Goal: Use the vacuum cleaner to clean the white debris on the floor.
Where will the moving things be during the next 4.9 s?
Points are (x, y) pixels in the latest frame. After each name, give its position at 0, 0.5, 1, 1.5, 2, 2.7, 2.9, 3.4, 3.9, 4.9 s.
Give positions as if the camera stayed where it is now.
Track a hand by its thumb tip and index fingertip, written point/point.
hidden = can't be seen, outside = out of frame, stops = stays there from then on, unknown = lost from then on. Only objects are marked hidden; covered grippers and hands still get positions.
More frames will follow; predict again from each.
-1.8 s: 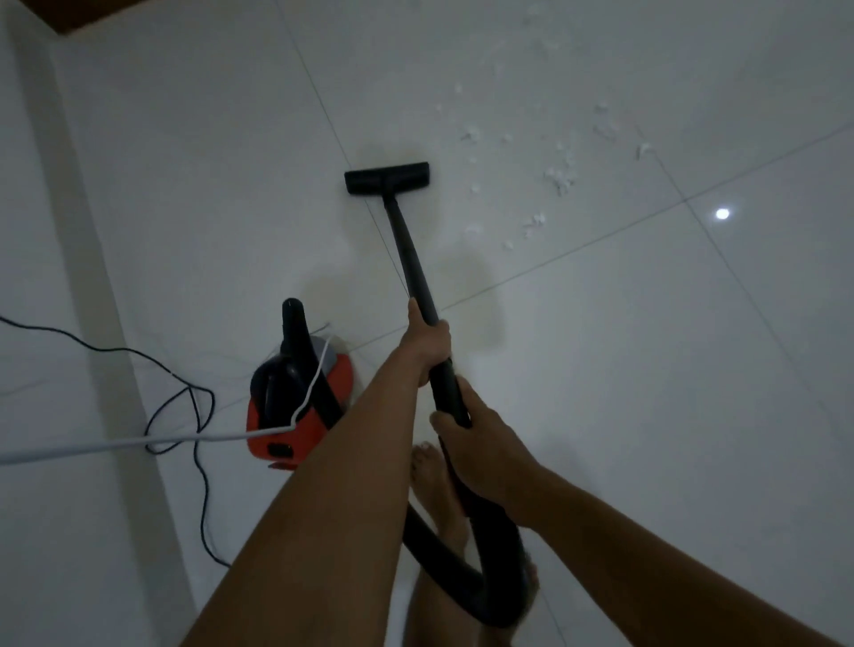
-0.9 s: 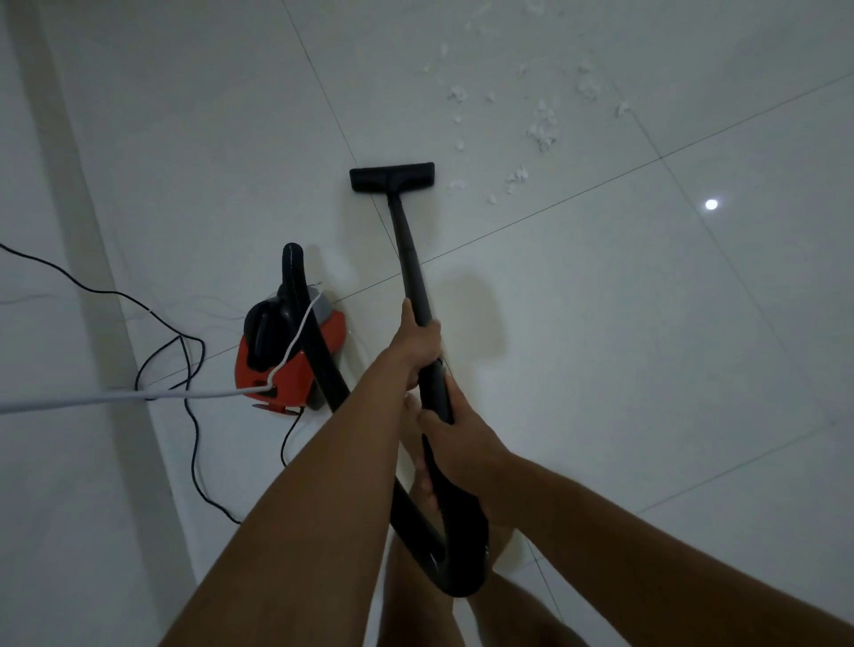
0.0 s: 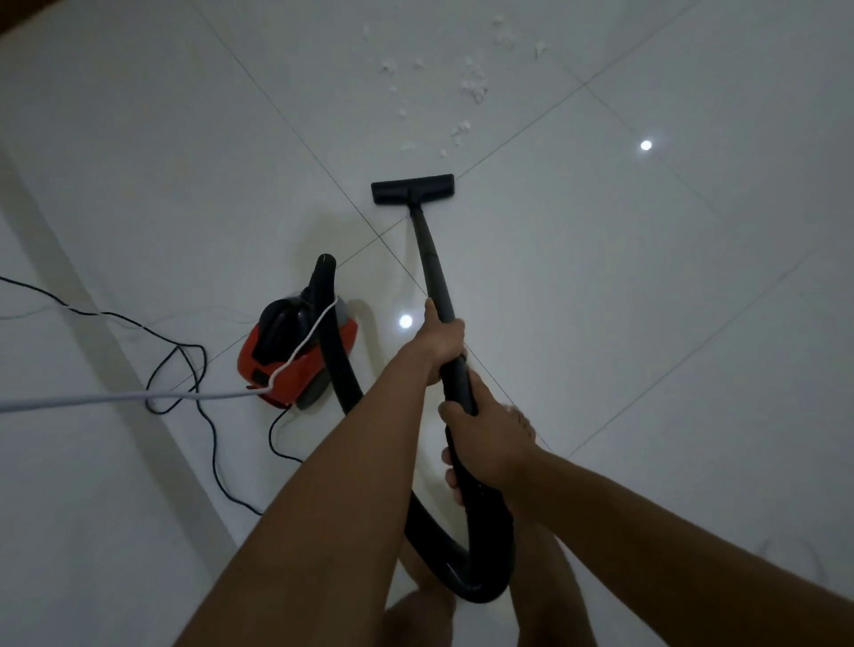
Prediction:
black vacuum wand with floor nozzle and hose: (435, 280) (450, 261) (463, 239) (466, 236) (465, 206) (441, 138) (430, 114) (415, 81) (424, 68) (411, 50)
red and black vacuum canister: (294, 351) (311, 334) (330, 317) (335, 310) (343, 291) (334, 242) (327, 223) (322, 195) (333, 180) (326, 165)
left hand: (459, 327)/(430, 300) (473, 315)/(451, 289) (483, 284)/(455, 264) (487, 286)/(460, 265) (490, 255)/(460, 238) (468, 190)/(440, 177) (457, 164)/(429, 154) (442, 131)/(416, 122) (450, 121)/(422, 113) (440, 102)/(412, 96)
right hand: (446, 406)/(449, 366) (462, 388)/(473, 352) (479, 361)/(490, 320) (481, 358)/(485, 322) (495, 323)/(504, 288) (475, 237)/(480, 209) (463, 209)/(470, 182) (447, 168)/(455, 143) (458, 151)/(460, 130) (449, 131)/(448, 108)

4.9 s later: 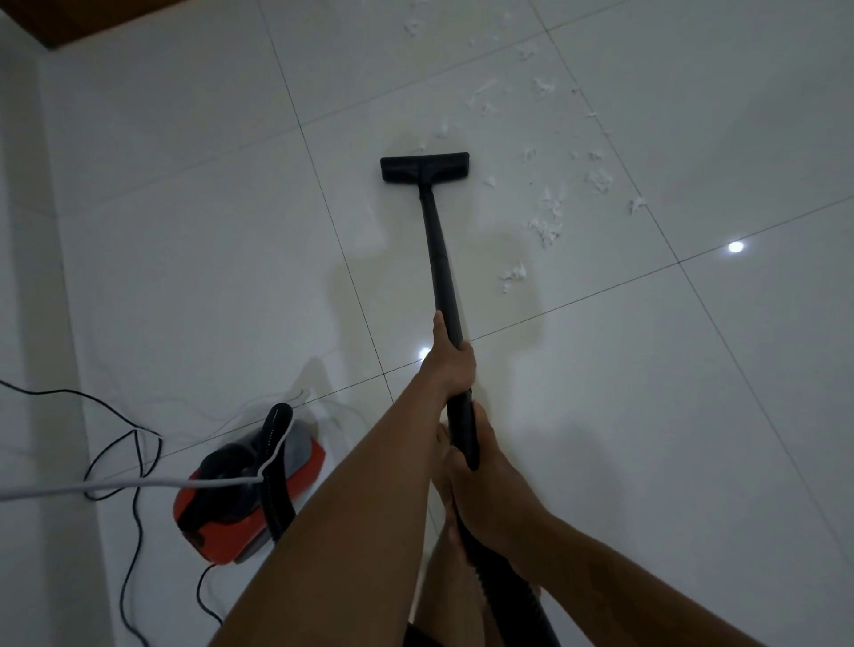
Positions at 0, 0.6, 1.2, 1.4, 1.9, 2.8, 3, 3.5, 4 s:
black vacuum wand with floor nozzle and hose: (443, 282) (438, 229) (430, 186) (425, 166) (417, 112) (428, 17) (422, 1) outside outside
red and black vacuum canister: (247, 492) (253, 436) (251, 389) (246, 368) (229, 300) (265, 177) (262, 163) hidden hidden
left hand: (466, 342)/(437, 311) (460, 293)/(433, 266) (452, 246)/(427, 222) (450, 226)/(424, 204) (444, 174)/(418, 157) (458, 81)/(427, 73) (453, 68)/(421, 61) (423, 37)/(395, 30) (409, 15)/(382, 9)
right hand: (449, 446)/(463, 392) (440, 378)/(462, 337) (435, 318)/(455, 284) (434, 290)/(453, 258) (427, 222)/(444, 194) (455, 100)/(458, 84) (447, 75)/(451, 63) (410, 35)/(418, 20) (394, 11)/outside

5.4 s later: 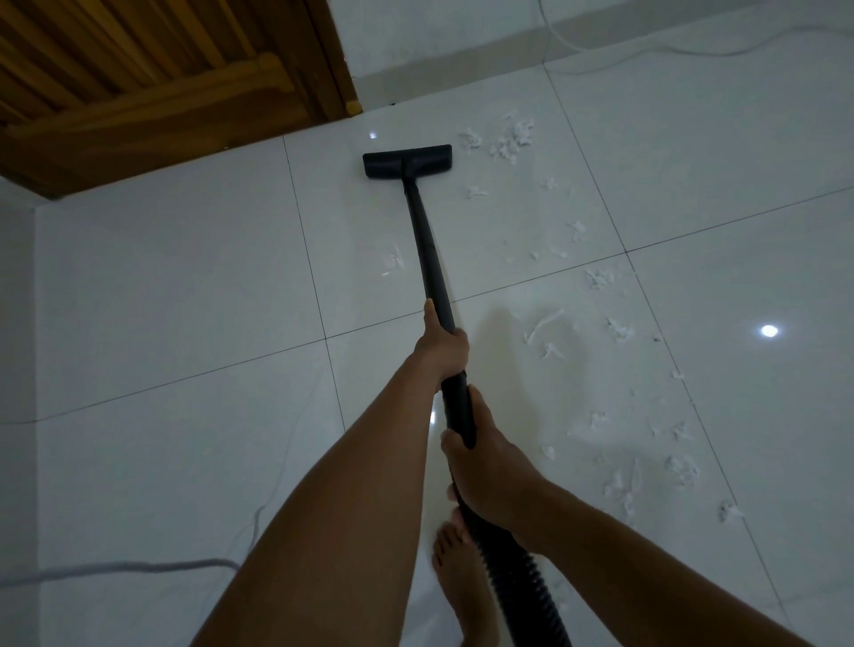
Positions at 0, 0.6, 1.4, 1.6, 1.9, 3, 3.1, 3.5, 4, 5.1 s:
black vacuum wand with floor nozzle and hose: (432, 269) (425, 242) (423, 189) (424, 170) (422, 160) (414, 258) (415, 272) (422, 336) (444, 495) outside
left hand: (460, 330)/(427, 299) (453, 304)/(423, 274) (457, 266)/(422, 236) (458, 249)/(424, 222) (449, 229)/(418, 206) (441, 313)/(420, 287) (443, 328)/(421, 298) (451, 390)/(422, 353) (479, 553)/(443, 492) outside
right hand: (448, 427)/(461, 374) (437, 393)/(452, 345) (446, 335)/(453, 292) (444, 308)/(452, 273) (436, 284)/(450, 257) (420, 412)/(436, 366) (423, 434)/(441, 383) (410, 551)/(435, 462) outside/(477, 646) outside

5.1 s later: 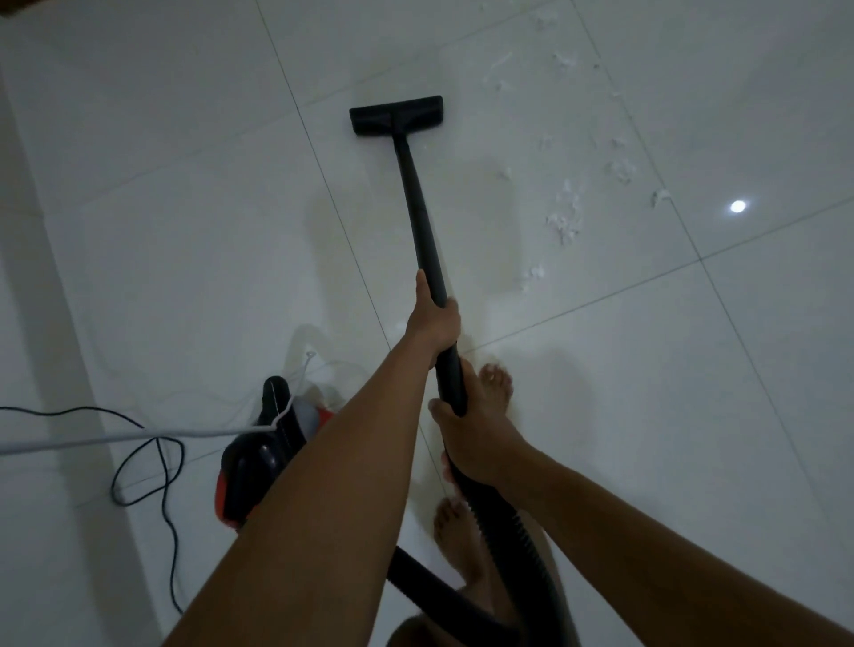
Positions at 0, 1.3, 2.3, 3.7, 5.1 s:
black vacuum wand with floor nozzle and hose: (424, 240) (448, 504) outside outside (654, 524)
red and black vacuum canister: (264, 467) outside outside outside outside
left hand: (449, 298)/(418, 271) (472, 545)/(438, 484) outside outside/(485, 602) (645, 567)/(604, 496)
right hand: (435, 398)/(455, 351) outside/(456, 644) outside outside outside

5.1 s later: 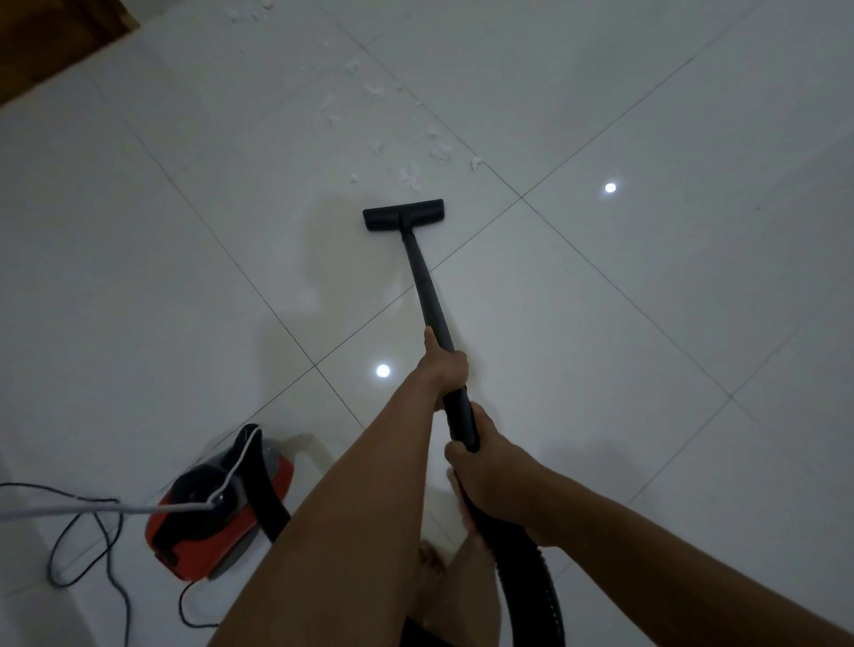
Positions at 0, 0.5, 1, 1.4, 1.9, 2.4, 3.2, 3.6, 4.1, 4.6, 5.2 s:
black vacuum wand with floor nozzle and hose: (431, 304) (440, 278) (476, 278) (469, 259) (454, 232) (430, 208) (399, 171) (398, 147) (396, 113) (382, 93) (367, 79)
red and black vacuum canister: (218, 512) (252, 474) (308, 479) (321, 440) (316, 404) (295, 376) (277, 338) (251, 305) (268, 268) (272, 239) (265, 225)
left hand: (459, 356)/(426, 326) (470, 325)/(435, 303) (502, 324)/(461, 303) (496, 307)/(459, 288) (483, 279)/(447, 264) (462, 255)/(428, 242) (432, 218)/(401, 207) (436, 196)/(401, 188) (435, 163)/(401, 159) (417, 140)/(385, 136) (399, 125)/(369, 122)
right hand: (447, 445)/(456, 404) (470, 399)/(479, 362) (526, 400)/(518, 356) (522, 369)/(518, 332) (501, 338)/(500, 304) (475, 314)/(470, 282) (440, 267)/(439, 239) (447, 230)/(438, 210) (451, 188)/(442, 165) (429, 158)/(433, 139) (409, 140)/(411, 124)

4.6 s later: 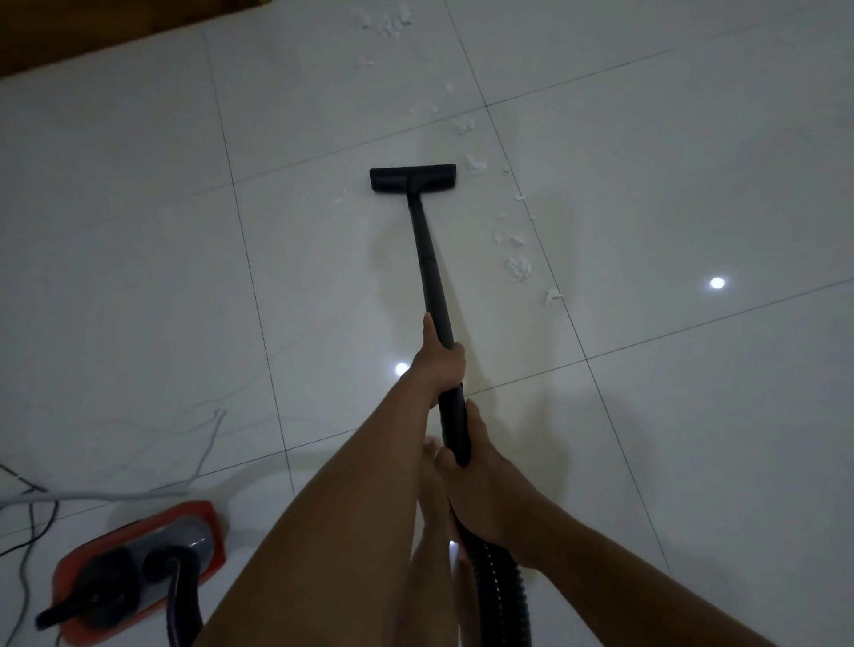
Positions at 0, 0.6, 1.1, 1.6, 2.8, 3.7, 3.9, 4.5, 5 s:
black vacuum wand with floor nozzle and hose: (432, 285) (424, 253) (420, 258) (405, 198) (360, 89) (364, 42) (364, 35) (364, 17) (365, 7)
red and black vacuum canister: (136, 575) (147, 532) (120, 553) (136, 443) (51, 290) hidden hidden hidden hidden
left hand: (458, 343)/(425, 311) (446, 308)/(417, 280) (450, 314)/(417, 286) (434, 260)/(405, 237) (393, 155)/(367, 142) (392, 108)/(368, 95) (391, 100)/(368, 88) (391, 81)/(368, 70) (391, 70)/(369, 60)
right hand: (436, 442)/(464, 388) (428, 388)/(448, 346) (432, 402)/(449, 350) (416, 328)/(434, 288) (358, 191)/(374, 159) (360, 131)/(384, 115) (368, 121)/(388, 100) (366, 97)/(389, 82) (367, 87)/(388, 71)

